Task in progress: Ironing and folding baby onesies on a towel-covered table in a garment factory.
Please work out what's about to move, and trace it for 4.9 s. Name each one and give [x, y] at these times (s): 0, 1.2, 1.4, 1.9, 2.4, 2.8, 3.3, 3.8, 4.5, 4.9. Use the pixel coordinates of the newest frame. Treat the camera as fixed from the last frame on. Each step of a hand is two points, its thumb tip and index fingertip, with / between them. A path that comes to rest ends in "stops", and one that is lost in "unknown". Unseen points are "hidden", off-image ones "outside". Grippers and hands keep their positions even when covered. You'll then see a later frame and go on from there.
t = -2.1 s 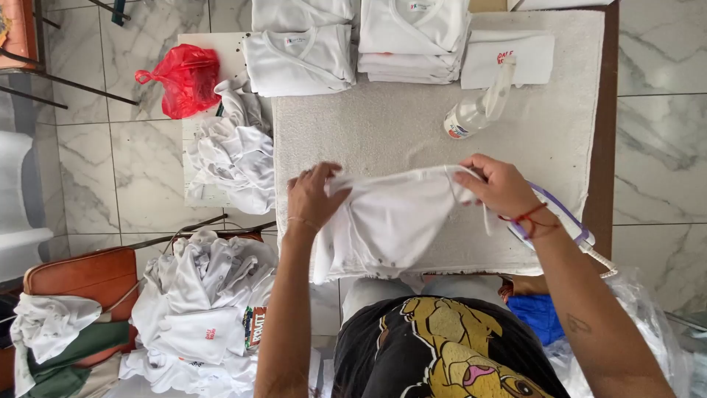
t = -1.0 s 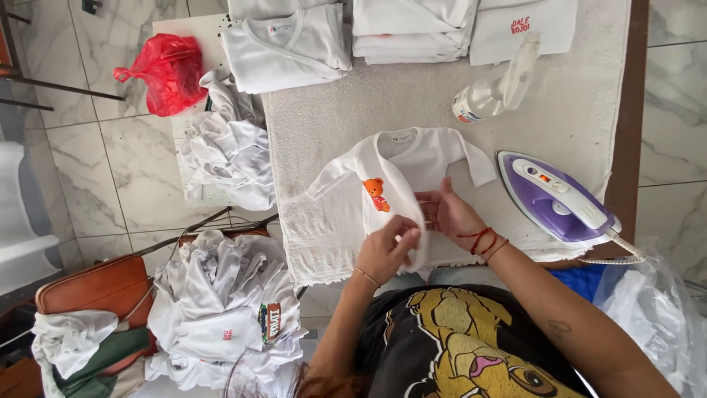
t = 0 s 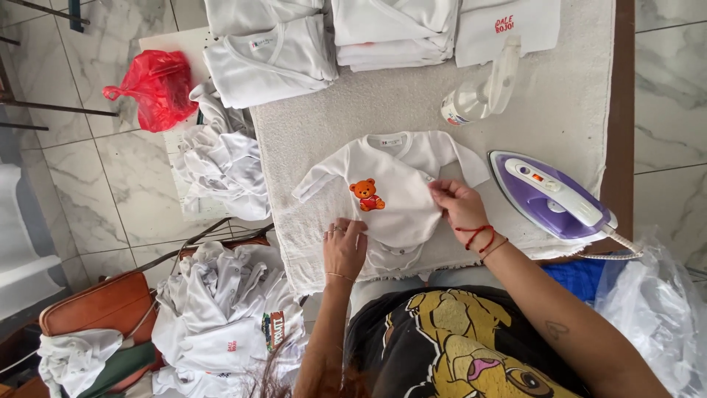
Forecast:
left hand: [362, 234]/[365, 228] [425, 190]/[418, 184] [426, 188]/[421, 185] [424, 177]/[421, 180] [424, 171]/[425, 173] [429, 168]/[426, 170] [372, 160]/[367, 144] [365, 165]/[342, 151] [317, 192]/[306, 175] [298, 181]/[293, 190]
right hand: [433, 190]/[432, 184] [432, 184]/[432, 179] [434, 186]/[433, 181] [435, 185]/[435, 176] [438, 185]/[437, 174] [440, 181]/[439, 172] [410, 201]/[406, 175] [442, 158]/[451, 140] [487, 160]/[484, 145] [494, 156]/[500, 159]

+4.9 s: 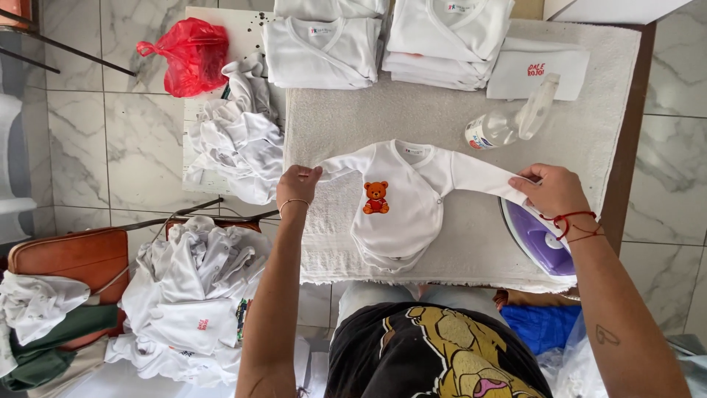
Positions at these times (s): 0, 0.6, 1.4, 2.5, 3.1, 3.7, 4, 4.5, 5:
white onesie with teddy bear print: [400, 201] [401, 202] [396, 200] [396, 198] [385, 203] [385, 203] [385, 203] [385, 203] [402, 202]
purple and white iron: [539, 234] [539, 234] [541, 234] [541, 235] [346, 147] [325, 138] [322, 138] [335, 132] [562, 232]
left hand: [320, 169]/[312, 176] [323, 159]/[304, 149] [316, 153]/[308, 144] [368, 173]/[361, 143] [310, 214]/[290, 196] [305, 212]/[286, 195] [304, 211]/[286, 194] [309, 214]/[292, 198] [325, 158]/[306, 148]
right hand: [512, 180]/[515, 185] [520, 176]/[519, 181] [526, 237]/[564, 223] [524, 232]/[555, 211] [319, 157]/[313, 129] [299, 142]/[293, 115] [297, 144]/[290, 117] [312, 151]/[303, 123] [561, 226]/[582, 214]

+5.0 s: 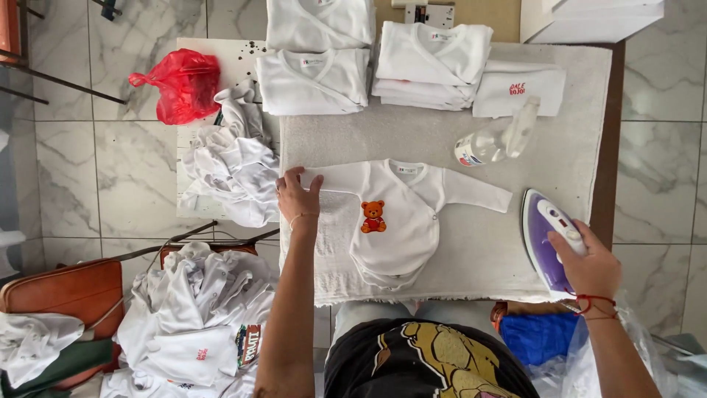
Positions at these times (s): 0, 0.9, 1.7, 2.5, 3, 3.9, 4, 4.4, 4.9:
white onesie with teddy bear print: [398, 219] [395, 218] [390, 216] [391, 211] [391, 208] [393, 205] [392, 208] [395, 213] [396, 214]
left hand: [320, 180]/[301, 171] [373, 249]/[364, 236] [374, 250]/[370, 248] [383, 270]/[378, 269] [384, 273]/[376, 267] [370, 269]/[367, 268] [371, 263]/[366, 252] [389, 290]/[391, 289] [333, 174]/[335, 184]
right hand: [553, 236]/[572, 223] [440, 251]/[442, 244] [399, 285]/[397, 281] [396, 271]/[401, 269] [397, 268]/[405, 266] [383, 268]/[389, 267] [383, 267]/[385, 269] [456, 253]/[452, 253] [470, 163]/[462, 176]

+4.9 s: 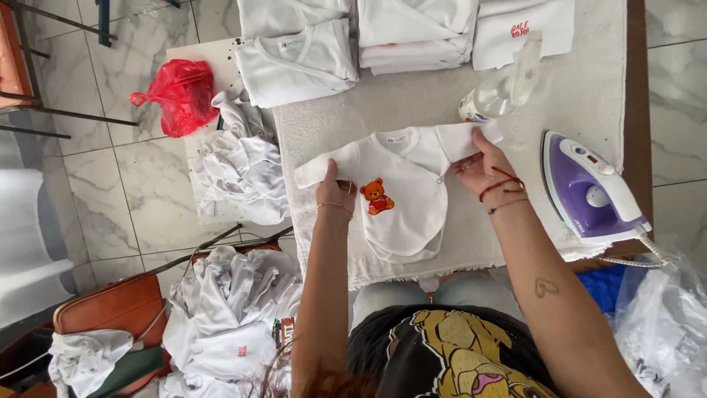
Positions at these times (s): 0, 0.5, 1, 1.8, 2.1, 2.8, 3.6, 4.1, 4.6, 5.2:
white onesie with teddy bear print: [403, 190] [429, 205] [412, 202] [413, 202] [412, 202] [413, 221] [411, 217] [410, 199] stops
left hand: [333, 159]/[337, 169] [352, 271]/[349, 271] [437, 256]/[454, 231] [401, 243]/[395, 218] [378, 180]/[363, 172] [365, 208]/[380, 207] [402, 248]/[401, 240] [371, 194]/[363, 198] [396, 201]/[379, 178] [401, 207]/[381, 182]
right hand: [474, 124]/[468, 139] [590, 233]/[557, 222] [484, 239]/[481, 249] [463, 205]/[466, 200] [413, 167]/[423, 150] [448, 190]/[440, 189] [458, 252]/[437, 241] [439, 179]/[446, 182] [413, 208]/[405, 182] [423, 218]/[419, 188]

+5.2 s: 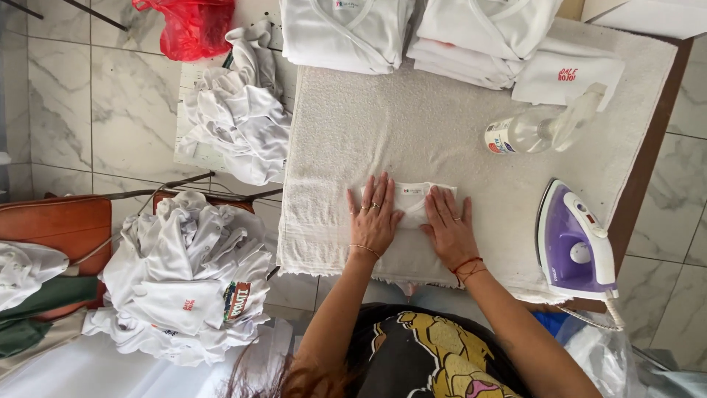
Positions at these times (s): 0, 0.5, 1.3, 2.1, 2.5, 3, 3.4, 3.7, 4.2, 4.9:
white onesie with teddy bear print: [413, 206] [408, 207] [347, 24] stops
white wrap onesie: hidden hidden [230, 117] [230, 117] [193, 99] [305, 207] [404, 296] [443, 362] [550, 227] [420, 196]
left hand: [404, 211]/[392, 180] [378, 211]/[363, 210] [244, 91]/[241, 93] [247, 139]/[245, 128] [180, 104]/[184, 111] [355, 300]/[367, 317] [387, 341]/[356, 297] [389, 357]/[383, 336] [281, 274]/[313, 257] [381, 266]/[394, 264]
right hand: [420, 227]/[426, 197] [445, 206]/[454, 207] [400, 69]/[413, 58] [333, 158]/[332, 134] [335, 158]/[330, 132] [374, 235]/[362, 209] [505, 309]/[464, 284] [511, 358]/[494, 325] outside [512, 275]/[499, 260]

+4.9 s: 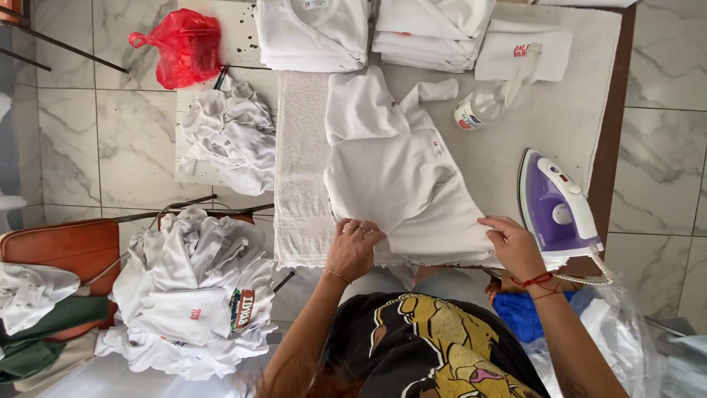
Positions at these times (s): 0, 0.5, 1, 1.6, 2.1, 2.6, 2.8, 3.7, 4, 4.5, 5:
purple and white iron: [557, 208] [557, 208] [557, 208] [557, 208] [557, 208] [557, 208] [552, 203] [419, 176] [394, 214] [379, 218] [366, 212]
white wrap onesie: [398, 171] [409, 183] [403, 192] [399, 194] [395, 178] [400, 180] [401, 181] [389, 178] [395, 174] stops
left hand: [369, 241]/[381, 237] [417, 146]/[448, 129] [357, 172]/[352, 166] [344, 153]/[335, 136] [417, 245]/[407, 223] [410, 256]/[415, 252] [422, 250]/[419, 243] [316, 168]/[304, 166] [317, 163]/[308, 167] [306, 163]/[304, 170] [305, 164]/[303, 168]
right hand: [491, 234]/[477, 221] [459, 183]/[453, 157] [465, 224]/[477, 215] [458, 150]/[471, 138] [469, 194]/[489, 179] [526, 171]/[524, 161] [552, 198]/[590, 189] [419, 163]/[443, 143] [385, 212]/[403, 185] [366, 220]/[374, 188] [350, 212]/[359, 181]

